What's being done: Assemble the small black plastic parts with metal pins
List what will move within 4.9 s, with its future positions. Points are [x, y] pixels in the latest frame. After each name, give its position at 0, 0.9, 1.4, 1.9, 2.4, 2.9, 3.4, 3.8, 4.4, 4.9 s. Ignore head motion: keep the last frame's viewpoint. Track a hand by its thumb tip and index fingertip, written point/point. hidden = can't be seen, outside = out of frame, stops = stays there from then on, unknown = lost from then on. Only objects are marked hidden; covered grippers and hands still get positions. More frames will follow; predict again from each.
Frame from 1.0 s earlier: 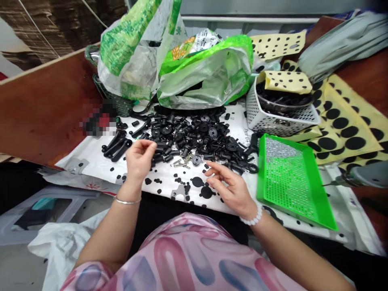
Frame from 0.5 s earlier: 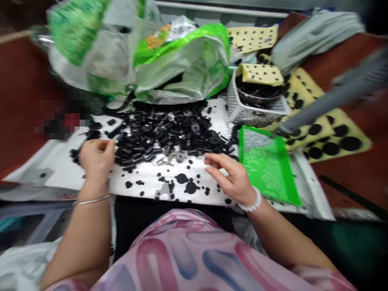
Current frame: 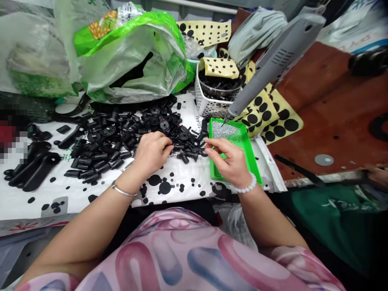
black plastic cylinder: hidden hidden hidden hidden hidden [198, 105] [208, 117] [171, 146] [147, 165] [148, 169]
small black plastic insert: hidden hidden hidden hidden hidden hidden [190, 121] [163, 145] hidden hidden
left hand: [171, 145]/[170, 145] [185, 151]/[182, 145] [175, 153]/[172, 151] [166, 131]/[168, 127] [160, 133]/[159, 133] [193, 127]/[189, 124] [191, 126]/[189, 124] [168, 149]/[160, 142] [143, 154]/[147, 171] [145, 163]/[145, 179]
right hand: [209, 150]/[204, 144] [198, 136]/[190, 138] [190, 142]/[187, 144] [183, 119]/[180, 120] [181, 112]/[183, 110] [194, 109]/[191, 106] [208, 121]/[204, 115] [177, 148]/[171, 140] [158, 167]/[153, 158] [159, 171]/[152, 164]

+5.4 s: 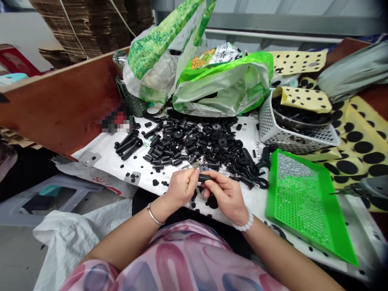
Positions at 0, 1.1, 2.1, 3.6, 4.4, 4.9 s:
black plastic cylinder: [204, 178] hidden [142, 163] stops
black plastic cylinder: hidden hidden [246, 123] [218, 182] [198, 207] [194, 195]
left hand: [197, 172]/[193, 185] [161, 163]/[156, 150] [182, 145]/[181, 134] [212, 180]/[207, 178] [191, 205]/[190, 209] [191, 190]/[186, 195]
right hand: [206, 182]/[201, 176] [223, 175]/[217, 164] [244, 127]/[246, 126] [223, 189]/[218, 177] [202, 202]/[200, 216] [203, 201]/[196, 193]

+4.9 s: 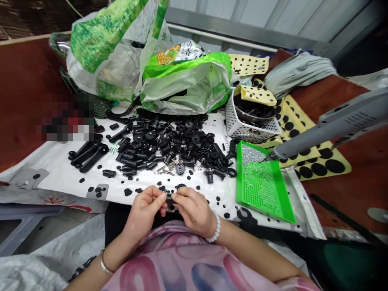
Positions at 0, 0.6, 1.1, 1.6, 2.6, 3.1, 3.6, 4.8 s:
black plastic cylinder: [170, 198] [173, 197] [176, 196] [175, 198] [174, 195] [174, 192] [175, 193] [178, 191]
left hand: [167, 193]/[163, 199] [166, 193]/[164, 196] [167, 195]/[168, 195] [167, 196]/[170, 195] [168, 196]/[165, 198] [167, 192]/[165, 195] [167, 194]/[166, 196] [170, 193]/[170, 193]
right hand: [180, 203]/[171, 196] [176, 195]/[174, 198] [179, 186]/[176, 202] [178, 192]/[176, 201] [183, 200]/[175, 191] [179, 197]/[173, 187] [178, 192]/[174, 192] [182, 193]/[179, 189]

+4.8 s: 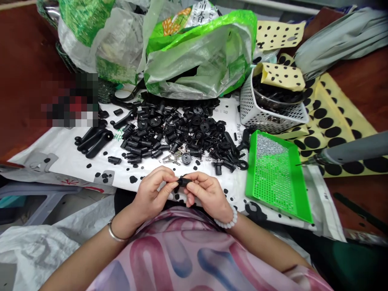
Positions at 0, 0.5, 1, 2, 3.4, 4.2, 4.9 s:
black plastic cylinder: [184, 182] [184, 183] [186, 185] [183, 181] [215, 182] [212, 176] [181, 176]
black plastic disc: hidden hidden hidden hidden hidden [173, 149] [169, 165]
left hand: [174, 183]/[175, 184] [175, 186]/[177, 187] [177, 181]/[174, 183] [178, 180]/[175, 181] [208, 129]/[211, 123] [177, 151]/[175, 142] [175, 182]/[178, 175]
right hand: [188, 184]/[184, 180] [187, 182]/[184, 190] [186, 190]/[185, 182] [186, 180]/[186, 181] [218, 188]/[213, 179] [216, 181]/[212, 175] [183, 183]/[181, 176]

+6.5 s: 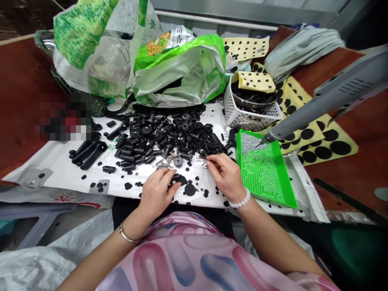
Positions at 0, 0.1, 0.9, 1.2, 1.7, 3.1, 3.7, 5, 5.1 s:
black plastic cylinder: [175, 177] [172, 172] hidden hidden hidden hidden [173, 172] [179, 186] [179, 190]
black plastic disc: [162, 168] [162, 171] [167, 168] [169, 172] [169, 175] [175, 185] [206, 174] [185, 188] [187, 190]
metal pin: [204, 160] [207, 164] [179, 170] [175, 173] [179, 178] [179, 185] [199, 171] hidden hidden
left hand: [176, 181]/[175, 171] [167, 175]/[166, 166] [169, 168]/[165, 163] [165, 173]/[168, 166] [168, 181]/[169, 167] [172, 194]/[176, 176] [176, 179]/[173, 167] [176, 185]/[174, 184] [177, 187]/[175, 187]
right hand: [210, 162]/[206, 160] [213, 165]/[210, 163] [184, 175]/[183, 173] [183, 178]/[182, 177] [189, 185]/[185, 187] [180, 184]/[179, 185] [212, 175]/[211, 176] [190, 198]/[181, 182] [190, 198]/[182, 182]

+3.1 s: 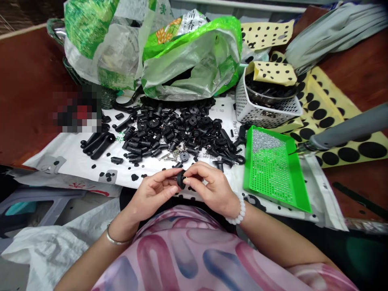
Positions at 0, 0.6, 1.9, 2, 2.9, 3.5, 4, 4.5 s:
black plastic cylinder: hidden [178, 166] [184, 181] [185, 185] [190, 184] hidden hidden hidden
black plastic disc: [181, 179] [212, 171] [191, 183] [192, 185] [193, 186] [213, 139] hidden hidden
metal pin: [184, 179] [206, 167] hidden hidden hidden hidden hidden hidden
left hand: [177, 188]/[182, 171] [182, 173]/[179, 161] [182, 179]/[180, 178] [182, 181]/[181, 181] [182, 187]/[187, 185] [182, 156]/[181, 151] [158, 158]/[157, 157] [153, 161]/[153, 160]
right hand: [186, 178]/[185, 180] [219, 172]/[218, 172] [196, 193]/[187, 177] [195, 193]/[188, 177] [185, 174]/[189, 191] [212, 139]/[212, 136] [179, 160]/[180, 163] [173, 151]/[171, 151]

